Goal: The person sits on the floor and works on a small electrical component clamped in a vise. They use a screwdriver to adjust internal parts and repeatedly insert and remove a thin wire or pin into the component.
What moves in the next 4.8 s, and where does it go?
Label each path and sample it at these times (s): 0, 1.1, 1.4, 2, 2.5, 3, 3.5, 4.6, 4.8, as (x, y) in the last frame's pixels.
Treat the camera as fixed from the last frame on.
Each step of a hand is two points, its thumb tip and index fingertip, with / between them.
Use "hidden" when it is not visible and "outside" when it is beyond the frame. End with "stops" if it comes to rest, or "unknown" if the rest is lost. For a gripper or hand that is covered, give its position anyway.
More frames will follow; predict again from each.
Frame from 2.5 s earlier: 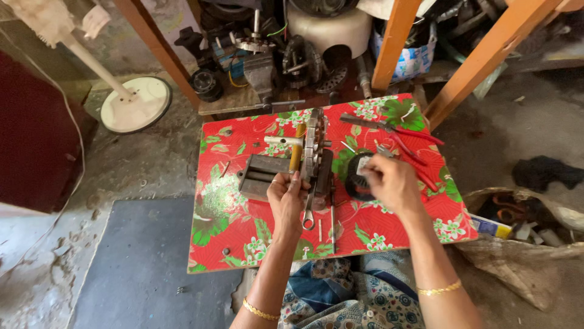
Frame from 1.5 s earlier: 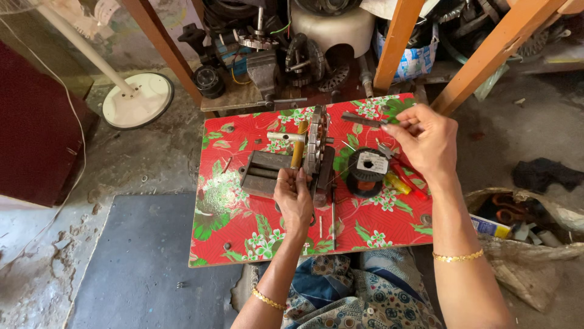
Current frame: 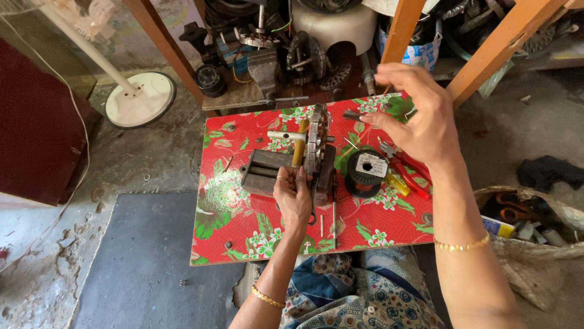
thin copper wire: (351, 142) (338, 187) (340, 202) (328, 190) (344, 199) (343, 189) (337, 197) (303, 170) (302, 177)
left hand: (301, 168)/(301, 177) (300, 169)/(301, 177) (301, 169)/(301, 176) (302, 169)/(303, 177) (302, 168)/(303, 175) (302, 168)/(303, 176) (293, 171)/(296, 178) (297, 191)/(300, 186) (301, 193)/(302, 189)
right hand: (362, 118)/(381, 80) (373, 180)/(377, 178) (353, 215)/(362, 190) (346, 177)/(347, 182) (406, 111)/(400, 109) (481, 41)/(464, 43) (417, 120)/(442, 135) (314, 162)/(307, 152) (306, 167)/(306, 160)

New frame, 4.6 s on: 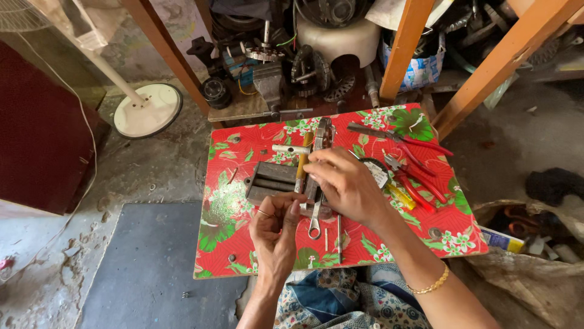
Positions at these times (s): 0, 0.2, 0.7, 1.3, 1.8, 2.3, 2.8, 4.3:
thin copper wire: (302, 183) (301, 189) (301, 165) (315, 159) (317, 155) (319, 154) (321, 141) (303, 166)
left hand: (297, 203)/(300, 198) (301, 205)/(301, 201) (308, 166)/(304, 147) (305, 161)/(307, 142) (302, 160)/(309, 141) (310, 160)/(305, 149) (313, 135)/(304, 135) (298, 166)/(299, 165)
right hand: (313, 174)/(306, 165) (306, 179)/(306, 172) (307, 166)/(307, 164) (326, 153)/(330, 156) (329, 150)/(331, 150) (328, 154)/(335, 149) (329, 146)/(332, 148) (306, 168)/(309, 167)

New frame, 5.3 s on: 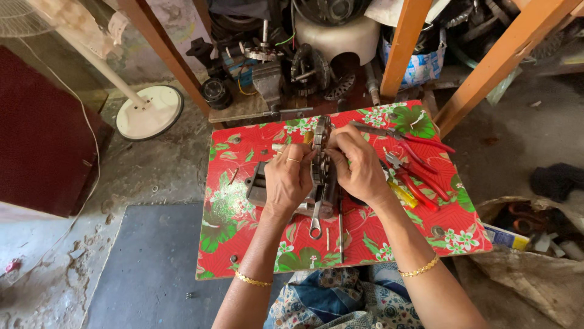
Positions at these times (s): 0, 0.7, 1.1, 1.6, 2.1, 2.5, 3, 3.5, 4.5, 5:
thin copper wire: (319, 152) (322, 143) (321, 144) (312, 150) (292, 185) (304, 163) (317, 152) (320, 137) (313, 150) (294, 183)
left hand: (309, 153)/(305, 155) (305, 145)/(300, 146) (300, 130)/(293, 135) (288, 159)/(285, 166) (291, 190)/(286, 195) (298, 160)/(298, 160) (310, 148)/(302, 150) (311, 132)/(303, 136) (290, 162)/(290, 168) (287, 188)/(284, 188)
right hand: (329, 151)/(331, 148) (335, 145)/(339, 141) (333, 149)/(337, 147) (333, 145)/(338, 147) (302, 192)/(294, 180) (311, 170)/(311, 168) (326, 156)/(328, 156) (329, 143)/(332, 144) (332, 146)/(334, 143) (306, 187)/(300, 180)

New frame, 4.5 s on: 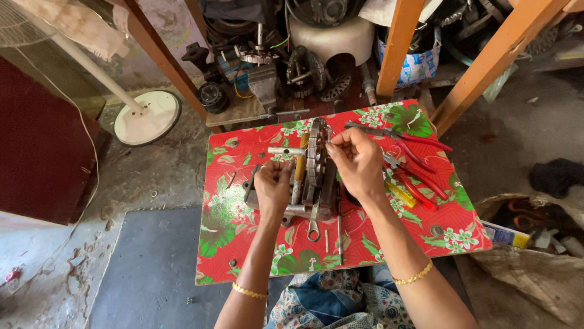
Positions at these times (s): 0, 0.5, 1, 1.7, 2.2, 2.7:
thin copper wire: (310, 153) (291, 186) (293, 174) (314, 151) (314, 147) (315, 145)
left hand: (288, 164)/(288, 170) (285, 191)/(282, 191) (289, 171)/(289, 174) (298, 148)/(296, 153) (293, 145)/(292, 150) (293, 136)/(291, 145)
right hand: (329, 148)/(331, 145) (303, 190)/(298, 183) (296, 183)/(300, 181) (323, 153)/(328, 155) (327, 146)/(333, 146) (326, 143)/(332, 143)

